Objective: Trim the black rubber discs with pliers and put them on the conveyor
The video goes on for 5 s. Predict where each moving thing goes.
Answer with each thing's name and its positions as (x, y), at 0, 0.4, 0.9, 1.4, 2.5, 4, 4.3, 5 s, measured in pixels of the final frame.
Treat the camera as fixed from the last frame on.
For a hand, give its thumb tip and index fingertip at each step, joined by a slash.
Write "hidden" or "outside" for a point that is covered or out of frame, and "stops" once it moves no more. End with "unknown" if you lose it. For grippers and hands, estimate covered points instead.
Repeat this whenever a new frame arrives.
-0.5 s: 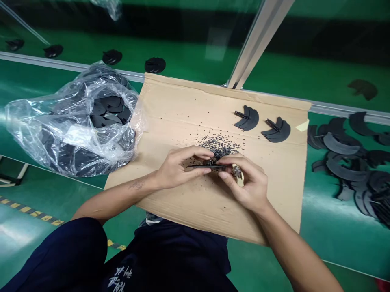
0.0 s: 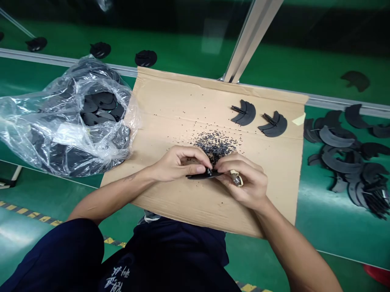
black rubber disc: (204, 174) (205, 168) (202, 164) (205, 166) (202, 151) (206, 157) (203, 158) (208, 44)
pliers with pale yellow handles: (236, 178) (238, 170) (228, 166) (227, 168) (226, 168) (226, 160) stops
left hand: (205, 169)/(211, 170) (205, 171)/(216, 164) (209, 169)/(219, 158) (209, 172)/(219, 161) (202, 152)/(205, 140) (203, 159)/(211, 152) (203, 159)/(210, 151) (213, 49)/(213, 47)
right hand: (216, 172)/(217, 173) (217, 166)/(220, 167) (223, 159)/(218, 159) (225, 159)/(222, 163) (212, 174)/(214, 151) (225, 159)/(223, 150) (224, 155)/(224, 146) (224, 159)/(224, 146)

